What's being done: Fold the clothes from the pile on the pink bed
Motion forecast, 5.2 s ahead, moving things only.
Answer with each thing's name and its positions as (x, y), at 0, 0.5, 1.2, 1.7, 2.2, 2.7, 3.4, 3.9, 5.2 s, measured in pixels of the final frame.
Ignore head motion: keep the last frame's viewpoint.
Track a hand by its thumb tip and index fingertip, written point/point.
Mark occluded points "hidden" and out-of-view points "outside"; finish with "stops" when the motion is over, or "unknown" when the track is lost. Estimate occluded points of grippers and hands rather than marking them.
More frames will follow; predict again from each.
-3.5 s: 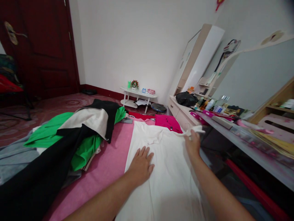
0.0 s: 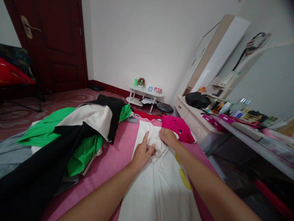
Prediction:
white T-shirt with yellow lettering: (158, 169) (158, 169) (157, 170) (157, 171) (156, 170) (149, 173) (150, 176) (155, 197) outside
left hand: (155, 146)/(152, 136) (150, 139)/(150, 138) (142, 141)/(144, 138) (142, 141)/(145, 139) (137, 136)/(138, 134) (133, 130)/(132, 126) (149, 153)/(153, 150) (146, 161)/(152, 153) (144, 220)/(139, 216)
right hand: (160, 135)/(158, 134) (178, 136)/(174, 132) (177, 137)/(174, 135) (176, 139)/(176, 138) unknown

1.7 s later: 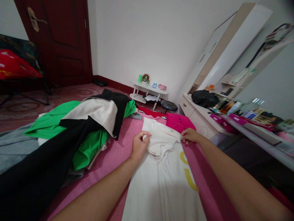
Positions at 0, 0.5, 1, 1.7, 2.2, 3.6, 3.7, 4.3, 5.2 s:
white T-shirt with yellow lettering: (162, 169) (161, 168) (154, 170) (154, 173) (159, 195) outside (164, 201) (157, 181) (158, 188)
left hand: (147, 138)/(150, 137) (142, 133)/(143, 131) (138, 126)/(137, 122) (154, 151)/(158, 148) (151, 159)/(157, 151) outside/(147, 217) (152, 157)/(148, 158) (144, 146)/(151, 141) (169, 162)/(169, 156)

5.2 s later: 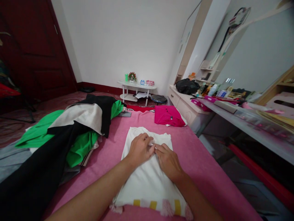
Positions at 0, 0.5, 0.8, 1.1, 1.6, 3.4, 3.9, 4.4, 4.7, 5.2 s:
white T-shirt with yellow lettering: (150, 169) (149, 168) (148, 168) (148, 168) (148, 168) (167, 102) (150, 155) (150, 150) (149, 152) (156, 145)
left hand: (154, 145)/(154, 140) (148, 143)/(151, 138) (149, 135)/(147, 132) (147, 142)/(151, 135) (150, 145)/(154, 135) (135, 104)/(132, 87) (126, 151)/(133, 155) (145, 150)/(144, 138) (133, 146)/(126, 140) (168, 185)/(170, 163)
right hand: (157, 153)/(151, 150) (159, 152)/(152, 149) (159, 152)/(152, 143) (159, 152)/(152, 144) (158, 153)/(152, 140) (194, 114)/(192, 108) (175, 148)/(168, 146) (154, 150)/(152, 141) (165, 148)/(172, 142) (159, 142)/(161, 139)

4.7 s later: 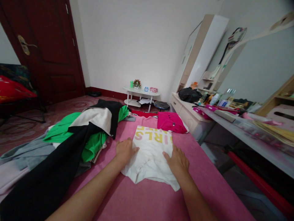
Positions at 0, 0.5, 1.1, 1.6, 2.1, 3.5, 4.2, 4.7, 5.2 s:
white T-shirt with yellow lettering: (152, 155) (158, 147) (161, 151) (174, 109) (168, 120) (170, 121) stops
black sweatshirt with cream panel: (90, 128) (90, 128) (90, 128) (90, 128) (90, 128) (90, 128) (101, 125) (111, 120) (143, 149)
left hand: (137, 148)/(130, 142) (169, 183)/(171, 164) (146, 143)/(148, 144) (150, 149)/(154, 151) (151, 151)/(154, 152) (136, 132)/(142, 129) (101, 106)/(100, 107) (129, 81)/(128, 81) (162, 185)/(164, 164)
right hand: (167, 152)/(174, 147) (161, 145)/(163, 142) (167, 146)/(166, 147) (175, 107)/(176, 105) (184, 122)/(182, 119) (160, 144)/(165, 139) (160, 144)/(165, 139) (161, 144)/(164, 140) (179, 140)/(176, 140)

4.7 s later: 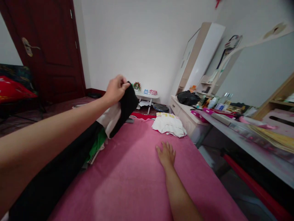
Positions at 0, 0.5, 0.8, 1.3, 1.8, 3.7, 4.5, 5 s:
black sweatshirt with cream panel: (109, 122) (140, 152) (138, 152) (137, 153) (153, 154) (124, 173) (153, 167) (163, 172)
left hand: (128, 85)/(127, 84) (158, 187)/(160, 167) (158, 187)/(160, 168) (158, 187)/(159, 170) (157, 186)/(160, 169) (128, 134)/(127, 136) (140, 139)/(141, 127) (128, 166)/(131, 165)
right hand: (158, 146)/(162, 142) (176, 143)/(173, 143) (155, 142)/(157, 134) (152, 141)/(151, 143) (186, 143)/(193, 140) (151, 139)/(146, 136) (183, 131)/(183, 129) (210, 142)/(219, 141)

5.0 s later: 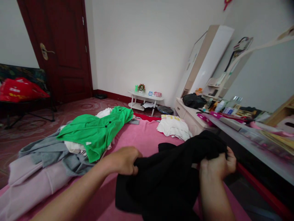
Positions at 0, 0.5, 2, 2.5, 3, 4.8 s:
black sweatshirt with cream panel: (170, 175) (144, 162) (149, 173) (138, 188) (145, 167) (151, 165)
left hand: (135, 167)/(138, 166) (137, 144)/(141, 138) unknown
right hand: (219, 147)/(228, 147) (168, 155)/(163, 148) (196, 144)/(198, 140) (171, 147)/(177, 139) (190, 142)/(197, 138) (185, 132)/(189, 123)

